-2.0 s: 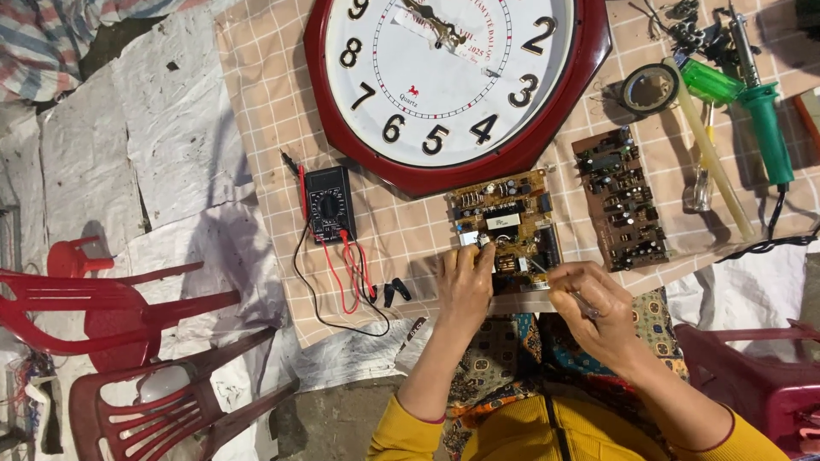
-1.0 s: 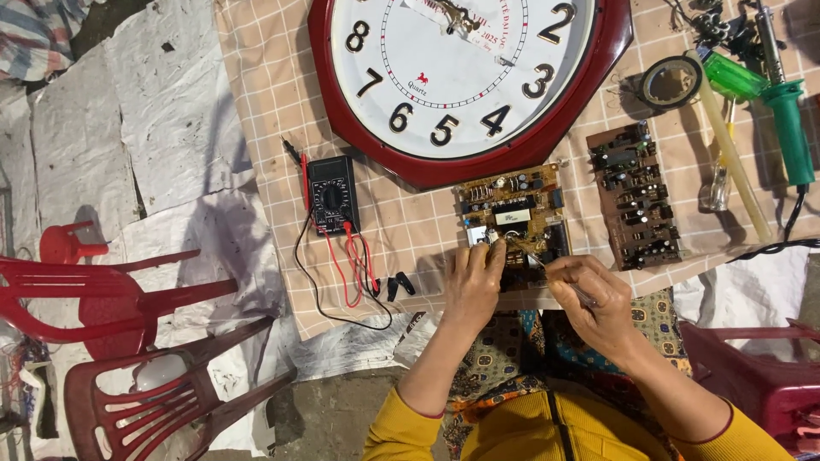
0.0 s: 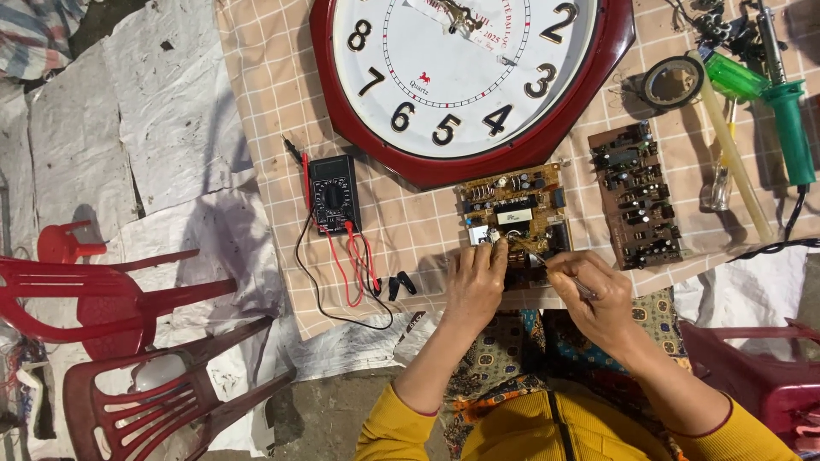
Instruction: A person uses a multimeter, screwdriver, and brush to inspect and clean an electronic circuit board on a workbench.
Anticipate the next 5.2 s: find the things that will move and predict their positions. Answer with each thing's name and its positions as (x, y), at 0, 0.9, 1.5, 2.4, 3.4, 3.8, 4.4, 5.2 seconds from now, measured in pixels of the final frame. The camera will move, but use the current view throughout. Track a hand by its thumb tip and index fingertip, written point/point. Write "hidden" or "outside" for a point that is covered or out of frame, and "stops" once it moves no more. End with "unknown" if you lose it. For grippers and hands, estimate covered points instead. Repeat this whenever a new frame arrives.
small screwdriver with clear and red handle: (571, 282) (568, 283) (565, 286) (574, 237) (573, 214) stops
short thin wire: hidden hidden hidden (492, 248) (553, 282) (554, 282) (565, 286) (558, 283)
left hand: (493, 261)/(501, 245) (503, 255)/(505, 248) (494, 266)/(507, 245) (493, 263)/(495, 257) (554, 287)/(552, 281) (543, 281)/(539, 279) (564, 293)/(559, 290) (552, 280)/(549, 274)
right hand: (552, 265)/(559, 283) (548, 268)/(548, 278) (546, 273)/(549, 285) (559, 243)/(563, 226) (567, 288)/(556, 280) (566, 291)/(556, 293) (581, 289)/(566, 288) (567, 290)/(560, 291)

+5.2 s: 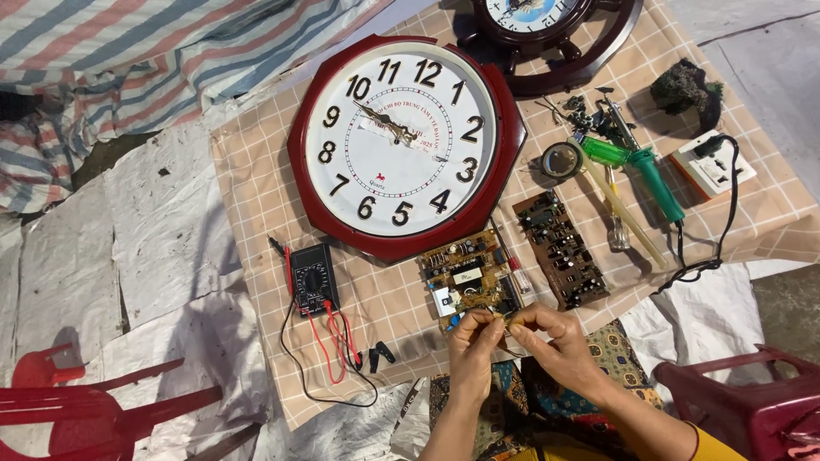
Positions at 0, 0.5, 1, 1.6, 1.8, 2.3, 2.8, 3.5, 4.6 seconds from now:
long translucent glue stick: (621, 207) (621, 207) (621, 207) (621, 207) (621, 207) (607, 183) (564, 224) (540, 262) (479, 286)
short thin wire: (506, 324) (500, 313) (495, 305) (499, 303) (470, 294) (480, 294) (462, 260) (449, 221) (482, 208)
left hand: (503, 323)/(500, 319) (483, 301)/(482, 309) (495, 313)/(494, 315) (488, 303)/(492, 308) (472, 304)/(475, 306) (478, 305)/(480, 304) (463, 276)/(463, 266) (454, 234)/(455, 229) (488, 297)/(502, 281)
right hand: (512, 328)/(508, 330) (511, 319)/(512, 324) (503, 309)/(496, 304) (519, 299)/(512, 301) (601, 237)/(611, 224) (635, 224)/(636, 210) (599, 281)/(583, 264) (565, 297)/(553, 277) (521, 342)/(507, 334)

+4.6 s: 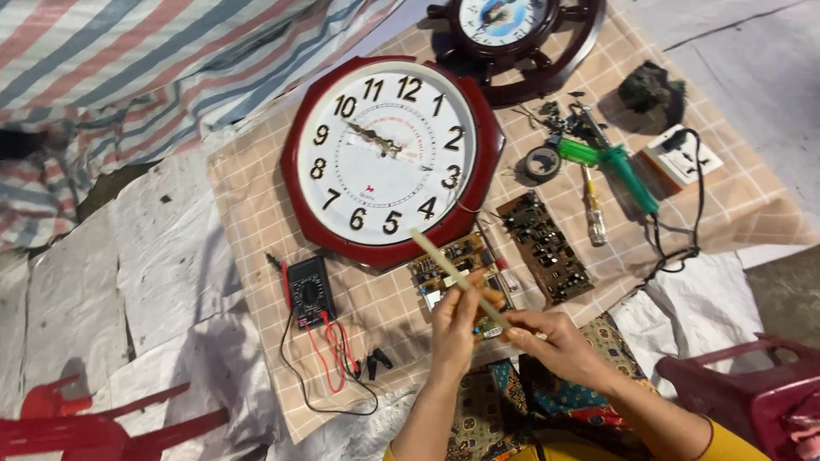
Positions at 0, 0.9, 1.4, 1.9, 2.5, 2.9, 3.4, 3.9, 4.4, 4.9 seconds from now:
long translucent glue stick: (464, 283) (409, 329) (416, 327) (417, 328) (407, 346) (401, 347) (403, 353) (397, 356) (398, 356) (405, 366)
green lighter: (578, 152) (578, 152) (572, 141) (506, 292) (498, 296) (497, 289) (478, 303) (482, 308) (486, 307) (489, 311)
left hand: (473, 292)/(486, 277) (410, 352)/(417, 335) (420, 349)/(414, 330) (416, 344)/(410, 325) (406, 361)/(402, 344) (400, 361)/(395, 341) (402, 366)/(401, 344) (396, 368)/(396, 347) (400, 365)/(401, 347) (403, 371)/(409, 361)
right hand: (508, 334)/(494, 328) (570, 162)/(582, 149) (576, 149)/(582, 131) (513, 302)/(505, 299) (488, 305)/(502, 318) (497, 302)/(495, 273) (473, 290)/(508, 310) (472, 290)/(503, 307) (486, 283)/(469, 293) (473, 282)/(484, 315)

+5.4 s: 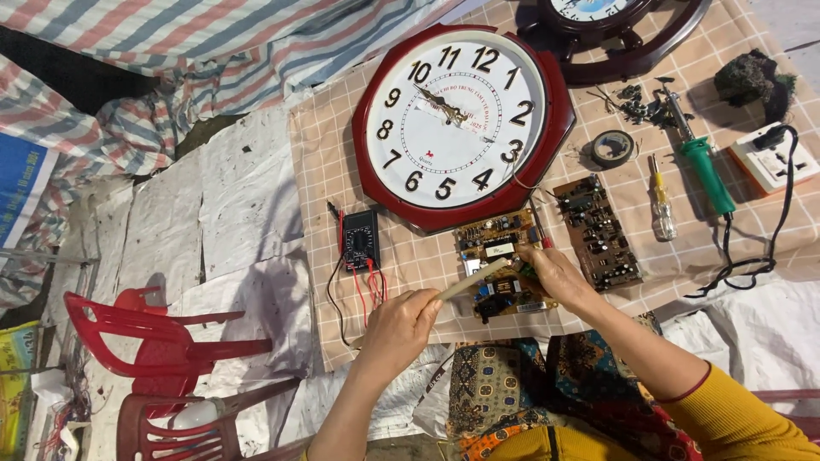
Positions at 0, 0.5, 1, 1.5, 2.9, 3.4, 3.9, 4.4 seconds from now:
left hand: (436, 308)/(442, 303) (435, 306)/(442, 301) (439, 302)/(442, 290) stops
right hand: (523, 249)/(520, 269) (529, 246)/(514, 253) (532, 244)/(512, 247) (532, 243)/(511, 247) (514, 251)/(509, 281) (517, 251)/(510, 272) (514, 245)/(514, 281) (518, 243)/(521, 279)

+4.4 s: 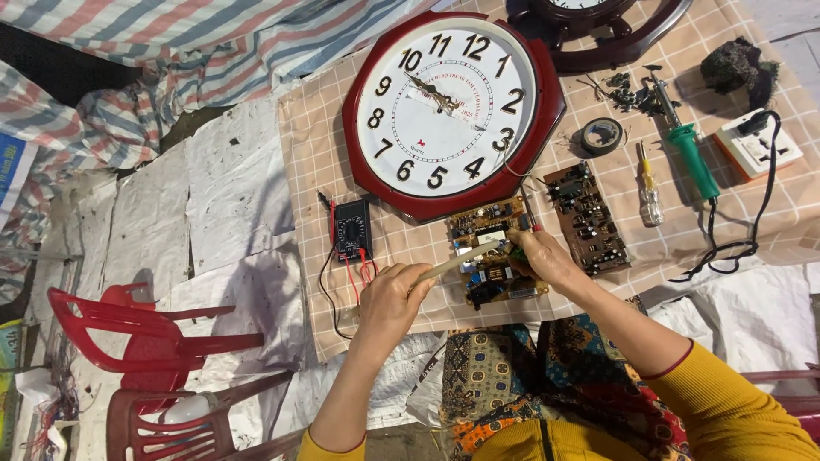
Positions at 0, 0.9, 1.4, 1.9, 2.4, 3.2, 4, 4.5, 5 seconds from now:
long translucent glue stick: (429, 274) (434, 275) (434, 276) (436, 278) (443, 270) (449, 271) (528, 292) (552, 280) (544, 269)
green lighter: (518, 254) (517, 253) (515, 252) (513, 251) (538, 227) (621, 133) (637, 140) stops
left hand: (429, 285)/(433, 275) (434, 285)/(435, 274) (435, 285)/(439, 278) (437, 286)/(441, 280) (434, 281)/(440, 277) (450, 277)/(462, 275) (521, 283)/(523, 278) (517, 356)/(523, 347) (506, 382)/(507, 373)
right hand: (510, 229)/(513, 264) (510, 229)/(512, 267) (511, 232)/(513, 268) (510, 217)/(510, 255) (537, 204)/(537, 208) (625, 147)/(629, 120) (532, 315)/(533, 299) (559, 284)/(553, 268) (551, 265)/(546, 256)

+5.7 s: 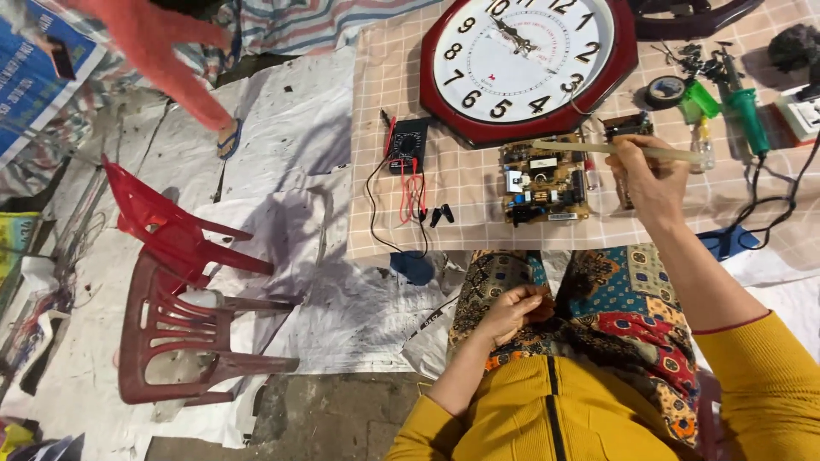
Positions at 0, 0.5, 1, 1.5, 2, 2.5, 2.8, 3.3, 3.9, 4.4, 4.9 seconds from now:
long translucent glue stick: (618, 150) (616, 147) (608, 145) (630, 143) (635, 142) (638, 143) (639, 130) (634, 135) (640, 137) (638, 138) (632, 135)
left hand: (540, 300)/(546, 293) (540, 299)/(548, 291) (540, 299)/(547, 290) (538, 299)/(547, 291) (538, 300)/(549, 291) (538, 302)/(548, 294) (538, 286)/(548, 279) (503, 217)/(508, 217) (495, 191)/(492, 181) (498, 184)/(496, 174) (501, 182)/(500, 172)
right hand: (621, 141)/(615, 138) (622, 138)/(617, 137) (609, 138)/(607, 134) (634, 132)/(629, 130) (640, 132)/(637, 131) (641, 131)/(633, 137) (651, 114)/(643, 120) (647, 121)/(637, 126) (655, 124)/(644, 130) (656, 125)/(646, 129) (648, 122)/(637, 129)

